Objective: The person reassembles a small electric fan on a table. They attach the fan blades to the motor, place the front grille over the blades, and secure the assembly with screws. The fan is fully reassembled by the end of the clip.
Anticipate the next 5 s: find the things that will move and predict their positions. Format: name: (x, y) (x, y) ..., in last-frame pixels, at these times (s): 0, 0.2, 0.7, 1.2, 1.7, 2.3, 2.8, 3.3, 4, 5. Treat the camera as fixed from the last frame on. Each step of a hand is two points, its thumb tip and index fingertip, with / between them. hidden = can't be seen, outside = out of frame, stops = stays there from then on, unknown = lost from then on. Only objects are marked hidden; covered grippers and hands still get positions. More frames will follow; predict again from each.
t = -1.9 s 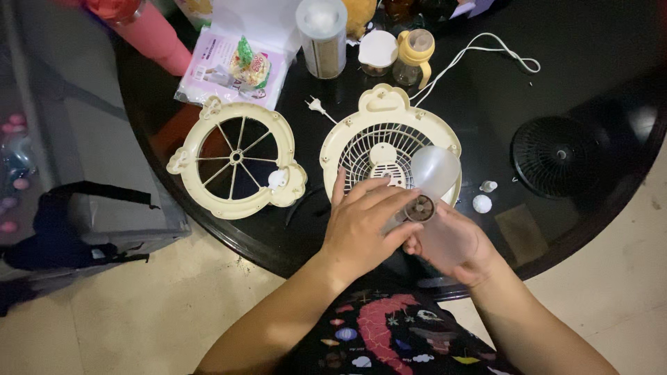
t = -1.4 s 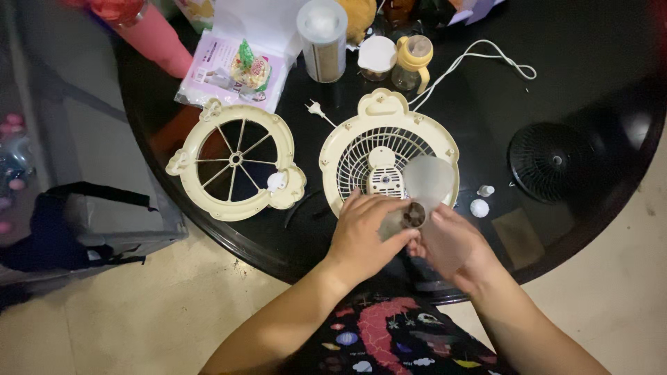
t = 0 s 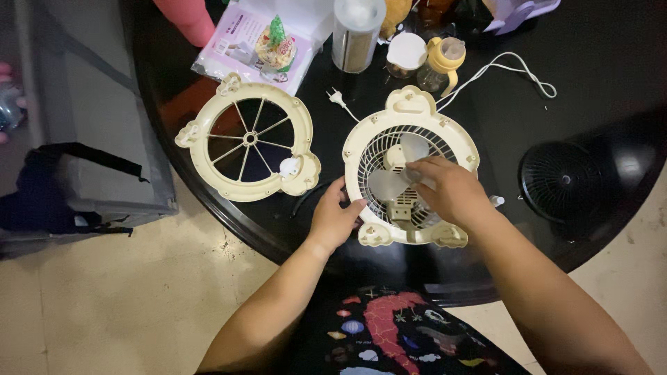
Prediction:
translucent three-blade fan propeller: (411, 174) (411, 175) (463, 149) (436, 179) (413, 176) (409, 179) (404, 180) (402, 178) (405, 177) (403, 172)
left hand: (363, 203)/(353, 179) (364, 203)/(352, 179) (362, 204)/(351, 181) (360, 204)/(348, 181) (362, 204)/(350, 180) (360, 204)/(349, 181) (361, 206)/(337, 166) (366, 190)/(336, 146) (364, 192)/(340, 150) (345, 205)/(323, 169)
right hand: (415, 187)/(408, 164) (416, 188)/(407, 167) (476, 139)/(448, 140) (436, 174)/(438, 153) (416, 184)/(414, 162) (416, 192)/(407, 171) (404, 193)/(405, 174) (367, 145)/(370, 123) (366, 133)/(377, 90) (439, 232)/(442, 241)

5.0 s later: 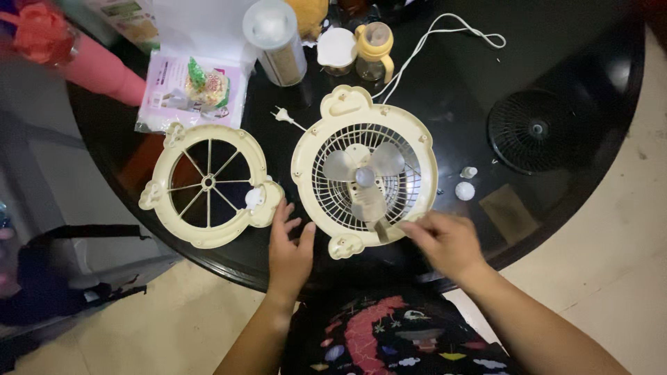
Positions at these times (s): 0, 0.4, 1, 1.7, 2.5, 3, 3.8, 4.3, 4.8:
cream front grille with dog face: (208, 182) (208, 182) (207, 179) (169, 182) (341, 170) (371, 184) (346, 154) (345, 147) (351, 150)
left hand: (312, 226)/(281, 197) (315, 217)/(287, 194) (218, 240)/(205, 243) (181, 252)/(171, 246) (250, 239)/(247, 197) (276, 236)/(270, 192) (275, 219)/(254, 182) (281, 221)/(252, 184) (284, 225)/(257, 186)
right hand: (410, 224)/(418, 230) (440, 198)/(459, 177) (426, 204)/(421, 200) (443, 199)/(442, 189) (415, 199)/(460, 154) (431, 189)/(458, 161) (404, 267)/(396, 250) (339, 268)/(339, 256) (341, 267)/(339, 256)

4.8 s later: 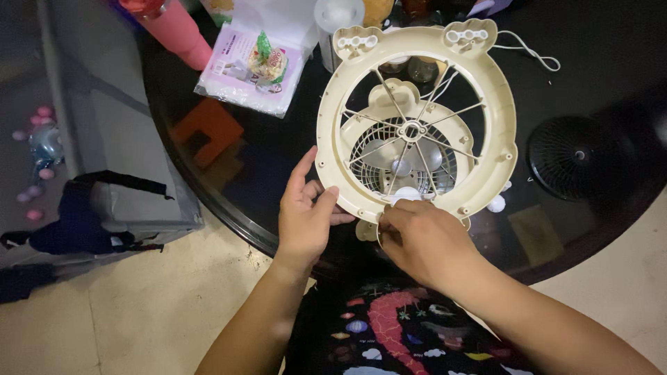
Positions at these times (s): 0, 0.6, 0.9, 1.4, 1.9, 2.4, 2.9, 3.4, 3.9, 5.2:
cream fan rear housing with motor and cord: (404, 161) (404, 161) (404, 161) (404, 161) (404, 161) (400, 163) (374, 149) (373, 143) stops
cream front grille with dog face: (412, 131) (407, 129) (402, 129) (349, 108) (341, 102) (290, 86) (267, 96) (254, 93) (248, 109) (270, 103)
left hand: (335, 189)/(316, 150) (332, 189)/(312, 151) (331, 190)/(310, 152) (291, 174)/(266, 139) (282, 168)/(257, 136) (237, 166)/(209, 134) (219, 179)/(192, 150) (213, 182)/(184, 148) (215, 193)/(186, 166) (231, 182)/(207, 151)
right hand: (383, 238)/(382, 228) (386, 240)/(384, 227) (391, 240)/(386, 224) (528, 208)/(542, 207) (478, 220)/(487, 225) (459, 208)/(463, 193) (408, 191)/(406, 182) (568, 126)/(567, 125) (553, 78)/(576, 73) (474, 220)/(479, 218)

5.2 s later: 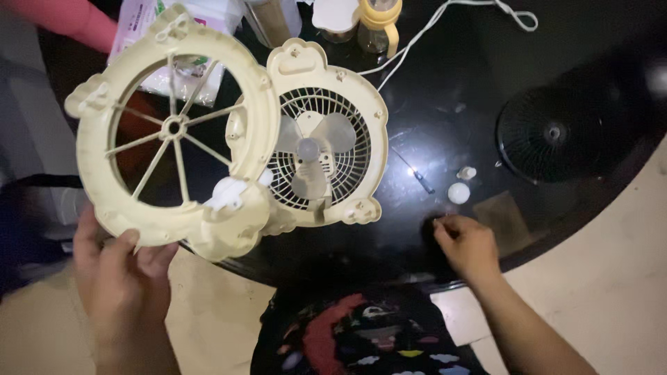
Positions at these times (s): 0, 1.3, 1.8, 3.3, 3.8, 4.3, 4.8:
cream fan rear housing with motor and cord: (314, 144) (314, 144) (314, 144) (314, 144) (317, 160) (300, 177) (300, 177)
cream front grille with dog face: (174, 127) (294, 218) (318, 171) (249, 176) (210, 158) (221, 174) (286, 261)
small white plastic clip: hidden hidden hidden hidden hidden (394, 256) (410, 238)
left hand: (132, 234)/(103, 198) (164, 278)/(182, 222) (237, 179)/(234, 161) (204, 190)/(179, 162) (201, 194)/(193, 178) (174, 200)/(135, 177) (195, 226)/(117, 247)
right hand: (436, 223)/(442, 218) (380, 263)/(412, 229) (381, 135)/(389, 125) (438, 153)/(438, 134) (360, 223)/(366, 210) (413, 257)/(415, 245) (439, 211)/(446, 196)

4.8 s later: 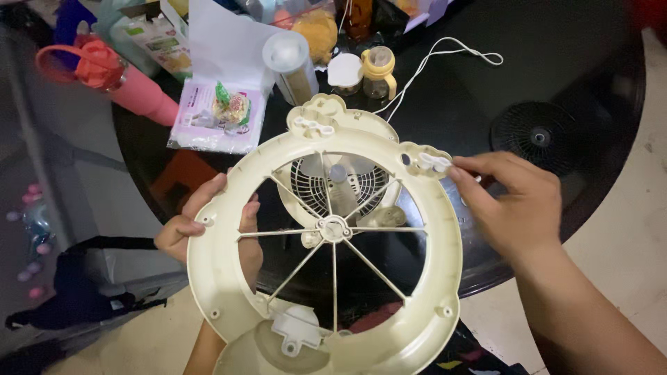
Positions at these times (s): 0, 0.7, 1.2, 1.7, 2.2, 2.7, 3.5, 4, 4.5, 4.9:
cream front grille with dog face: (332, 229) (341, 230) (340, 235) (317, 218) (334, 169) (342, 150) (344, 163) stops
small white plastic clip: (435, 161) (423, 164) (417, 178) hidden hidden hidden hidden hidden hidden hidden
left hand: (260, 202)/(205, 216) (268, 205)/(216, 222) (269, 206)/(216, 221) (218, 199)/(222, 184) (276, 182)/(253, 163) (293, 153)/(278, 136) (298, 161)/(278, 150) (298, 159)/(277, 149) (298, 157)/(277, 145) (299, 158)/(282, 155)
right hand: (455, 173)/(458, 160) (435, 156)/(430, 141) (420, 177)/(418, 174) (437, 175)/(414, 189) (419, 201)/(416, 185) (403, 194)/(405, 180) (399, 204)/(408, 188) (396, 207)/(408, 186) (398, 208)/(411, 183) (403, 196)/(417, 173)

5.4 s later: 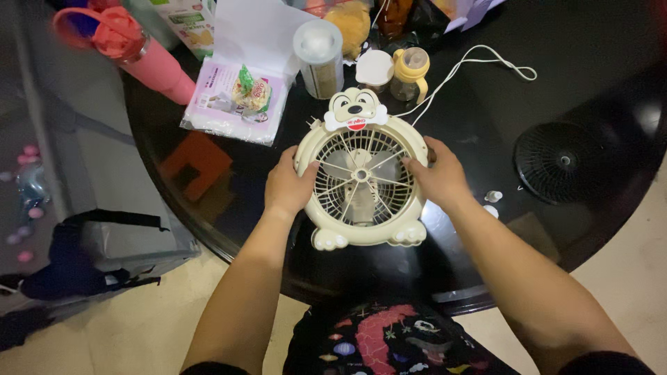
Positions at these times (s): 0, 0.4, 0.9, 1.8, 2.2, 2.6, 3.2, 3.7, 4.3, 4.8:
cream fan rear housing with motor and cord: (362, 179) (366, 194) (364, 191) (365, 187) (370, 187) (369, 185) stops
cream front grille with dog face: (361, 175) (365, 196) (370, 194) (371, 189) (374, 188) (371, 183) stops
left hand: (315, 163)/(296, 146) (319, 183)/(299, 167) (317, 181)/(304, 173) (351, 266)/(305, 217) (350, 266)/(323, 232) (349, 264)/(330, 242) (344, 259)/(327, 237) (346, 256)/(329, 234) (337, 238)/(331, 233) (336, 232)/(334, 235)
right hand: (404, 162)/(425, 139) (412, 184)/(427, 162) (422, 154)/(428, 154) (425, 154)/(433, 148) (432, 213)/(444, 189) (419, 255)/(432, 222) (418, 256)/(432, 228) (418, 254)/(432, 229) (433, 230)/(433, 231) (437, 229)/(436, 228)

